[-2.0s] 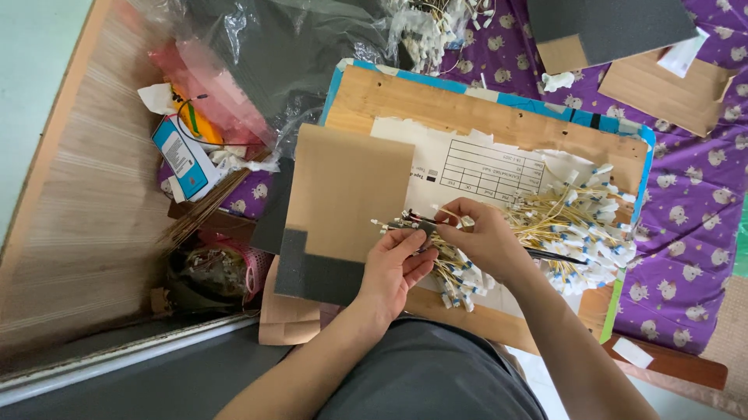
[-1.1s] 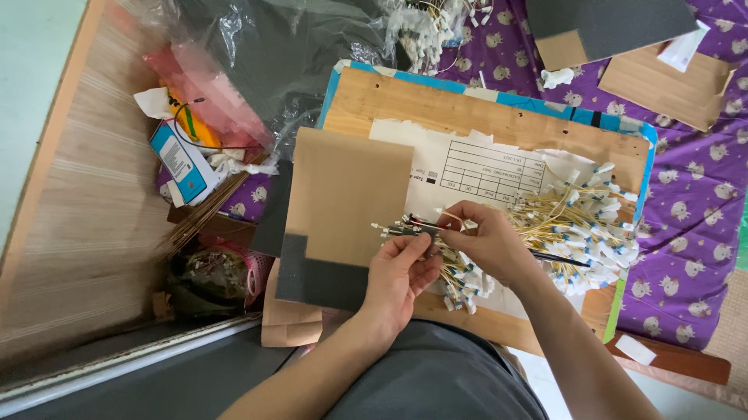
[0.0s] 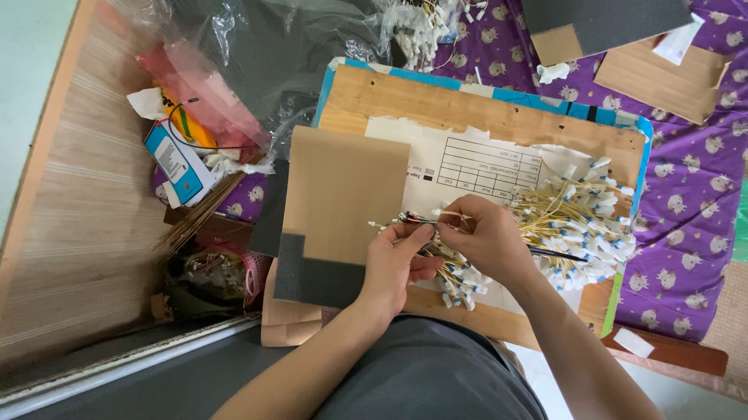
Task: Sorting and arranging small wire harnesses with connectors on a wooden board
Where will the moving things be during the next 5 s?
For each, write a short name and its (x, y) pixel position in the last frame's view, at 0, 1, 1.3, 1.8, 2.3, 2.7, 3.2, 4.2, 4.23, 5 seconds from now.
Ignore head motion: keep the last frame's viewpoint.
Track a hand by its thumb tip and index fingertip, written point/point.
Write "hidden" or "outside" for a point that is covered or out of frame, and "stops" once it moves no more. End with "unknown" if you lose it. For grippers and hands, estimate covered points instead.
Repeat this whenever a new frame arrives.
yellow wire harness with white connectors: (439, 225) (442, 237) (440, 248) (441, 241) hidden hidden hidden hidden hidden hidden
yellow wire harness with white connectors: (457, 215) (475, 233) (469, 232) (456, 228) (444, 224) (437, 224) (437, 226) (442, 222) (440, 220) (451, 241)
small gray foam piece: (427, 230) (431, 235) (432, 247) hidden hidden hidden hidden hidden hidden hidden
small gray foam piece: (296, 246) (296, 246) (296, 246) (296, 246) (299, 247) (301, 248) (304, 249) (429, 228) (429, 226) (430, 237)
left hand: (431, 226)/(422, 230) (409, 215)/(422, 209) (436, 262)/(428, 205) (424, 248)/(433, 245) (319, 243)/(320, 230) (303, 259)/(306, 241) (318, 255)/(299, 248) (423, 224)/(421, 245) (421, 225)/(420, 249) (407, 219)/(419, 204)
right hand: (437, 229)/(442, 221) (450, 247)/(452, 239) (447, 250)/(448, 247) (517, 196)/(508, 186) (424, 215)/(418, 210) (434, 230)/(430, 223) (437, 234)/(432, 225) (439, 230)/(441, 223) (440, 228)/(443, 224) (448, 246)/(443, 238)

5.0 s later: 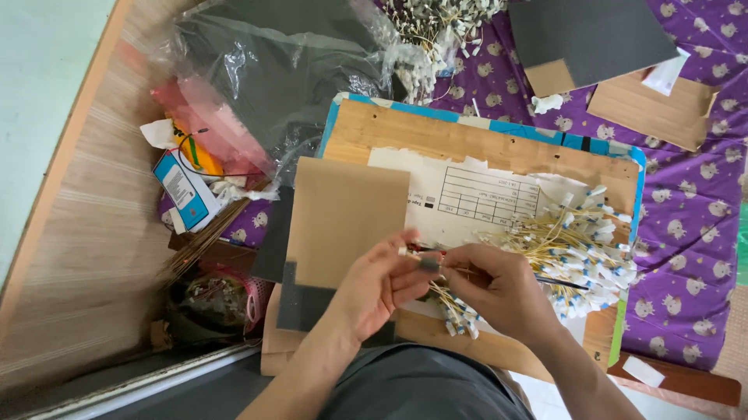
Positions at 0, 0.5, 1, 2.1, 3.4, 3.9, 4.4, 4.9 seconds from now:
yellow wire harness with white connectors: (450, 268) (432, 277) (441, 267) hidden hidden hidden hidden hidden
small bunch of yellow wire harnesses: hidden hidden hidden (546, 193) (519, 193) (488, 217) (464, 240) (451, 241)
left hand: (407, 246)/(418, 232) (435, 282)/(432, 251) (420, 274)/(423, 261) (366, 251)/(368, 243) (467, 215)/(477, 224) (469, 247)/(481, 256) (400, 242)/(412, 232) (290, 288)/(294, 265)
right hand: (447, 273)/(442, 266) (441, 282)/(437, 281) (527, 254)/(525, 254) (537, 200)/(516, 199) (510, 193)/(511, 182) (471, 221)/(470, 231) (474, 249)/(458, 237) (441, 254)/(440, 244)

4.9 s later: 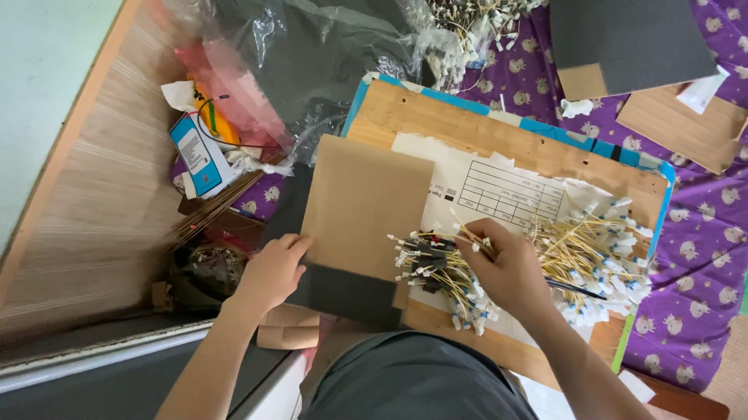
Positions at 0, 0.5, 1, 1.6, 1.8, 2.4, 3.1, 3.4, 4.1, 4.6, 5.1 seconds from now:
small bunch of yellow wire harnesses: (475, 238) (469, 253) (476, 250) (475, 249) (474, 249) (478, 253) (477, 250) (480, 251) (507, 259) (513, 265) (516, 272)
small gray foam piece: (305, 250) (305, 250) (305, 250) (292, 263) (288, 266) (449, 254) (449, 254) (450, 253) (471, 261) (470, 254) hidden
left hand: (303, 267)/(308, 244) (298, 265)/(305, 250) (300, 268)/(286, 264) (293, 274)/(289, 265) (296, 273)/(281, 265) (443, 258)/(437, 255) (447, 256)/(435, 258) (449, 247)/(437, 254) (455, 256)/(468, 244) (445, 252)/(453, 215) (449, 279)/(457, 266)
right hand: (463, 250)/(463, 239) (464, 262)/(457, 238) (472, 264)/(470, 243) (467, 261)/(459, 246) (465, 261)/(458, 246) (462, 257)/(456, 246) (465, 258)/(455, 245) (462, 260)/(456, 246) (476, 256)/(482, 255) (482, 265)/(492, 284) (485, 269)/(481, 273)

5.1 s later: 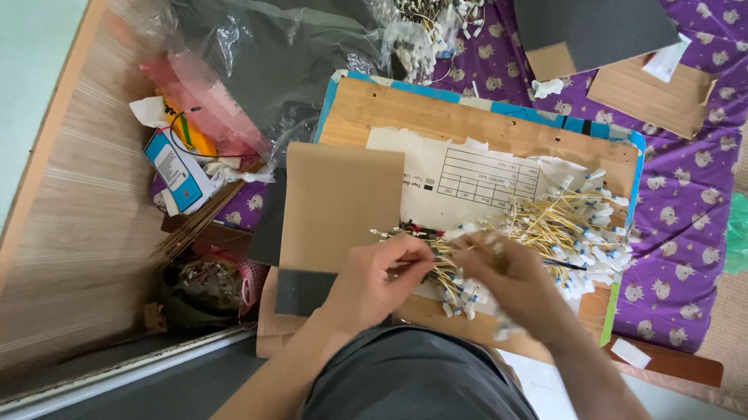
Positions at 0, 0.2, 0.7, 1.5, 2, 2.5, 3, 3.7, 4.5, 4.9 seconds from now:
small bunch of yellow wire harnesses: (491, 254) (520, 236) (456, 222) (452, 233) (456, 230) (457, 233) (470, 225) (472, 238) (506, 242) (484, 245)
left hand: (427, 268)/(433, 255) (419, 256)/(425, 254) (408, 215)/(408, 216) (375, 308)/(375, 292) (420, 260)/(410, 249) (426, 246)/(419, 250) (414, 241)/(420, 257) (438, 259)/(426, 217) (427, 259)/(427, 250) (421, 236)/(421, 227)
right hand: (461, 255)/(458, 259) (497, 238)/(493, 228) (433, 229)/(438, 225) (438, 241)/(439, 232) (440, 244)/(440, 233) (439, 249)/(439, 237) (447, 233)/(448, 226) (446, 249)/(449, 248) (481, 225)/(472, 244) (454, 231)/(466, 263)

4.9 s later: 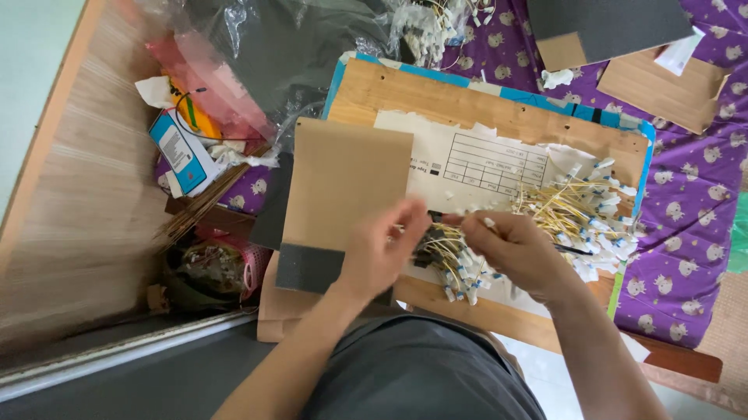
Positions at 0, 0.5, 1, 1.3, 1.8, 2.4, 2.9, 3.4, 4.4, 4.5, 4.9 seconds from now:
small bunch of yellow wire harnesses: (489, 228) (460, 205) (460, 208) (461, 208) (459, 207) (461, 207) (463, 208) (463, 211) (485, 223) stops
small gray foam piece: hidden hidden hidden (385, 247) (424, 222) (428, 231) (428, 227) (428, 225) (436, 217) (435, 221) (440, 233)
left hand: (425, 218)/(425, 209) (402, 207)/(404, 207) (360, 280)/(363, 267) (389, 258)/(375, 248) (421, 226)/(415, 228) (425, 229)/(416, 239) (431, 225)/(421, 232) (436, 221)/(420, 230) (429, 220)/(431, 204) (416, 205)/(431, 198) (445, 249)/(436, 180)
right hand: (458, 212)/(469, 245) (435, 214)/(439, 206) (440, 223)/(443, 214) (443, 223)/(445, 213) (440, 223)/(442, 215) (444, 225)/(443, 214) (445, 228)/(445, 217) (442, 230)/(446, 218) (455, 231)/(456, 226) (452, 234)/(454, 226) (456, 235)/(455, 236)

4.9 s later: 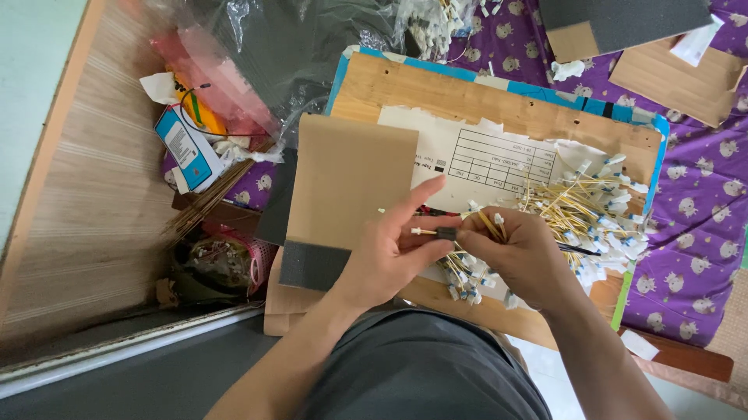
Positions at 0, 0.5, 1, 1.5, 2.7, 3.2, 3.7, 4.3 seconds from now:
small bunch of yellow wire harnesses: (490, 224) (510, 209) (446, 210) (465, 213) (472, 219) (469, 220) (487, 231) (499, 245)
small gray foam piece: hidden hidden hidden hidden (434, 224) (433, 222) (445, 234) (449, 225)
left hand: (450, 249)/(441, 179) (440, 237)/(439, 225) (422, 205)/(420, 197) (374, 234)/(377, 222) (431, 228)/(426, 229) (430, 212)/(421, 221) (432, 225)/(450, 214) (424, 217)/(431, 184)
right hand: (461, 235)/(460, 236) (496, 209)/(494, 219) (439, 216)/(430, 205) (444, 217)/(451, 211) (451, 224)/(449, 217) (451, 226)/(449, 216) (455, 229)/(457, 227) (464, 235)/(467, 232)

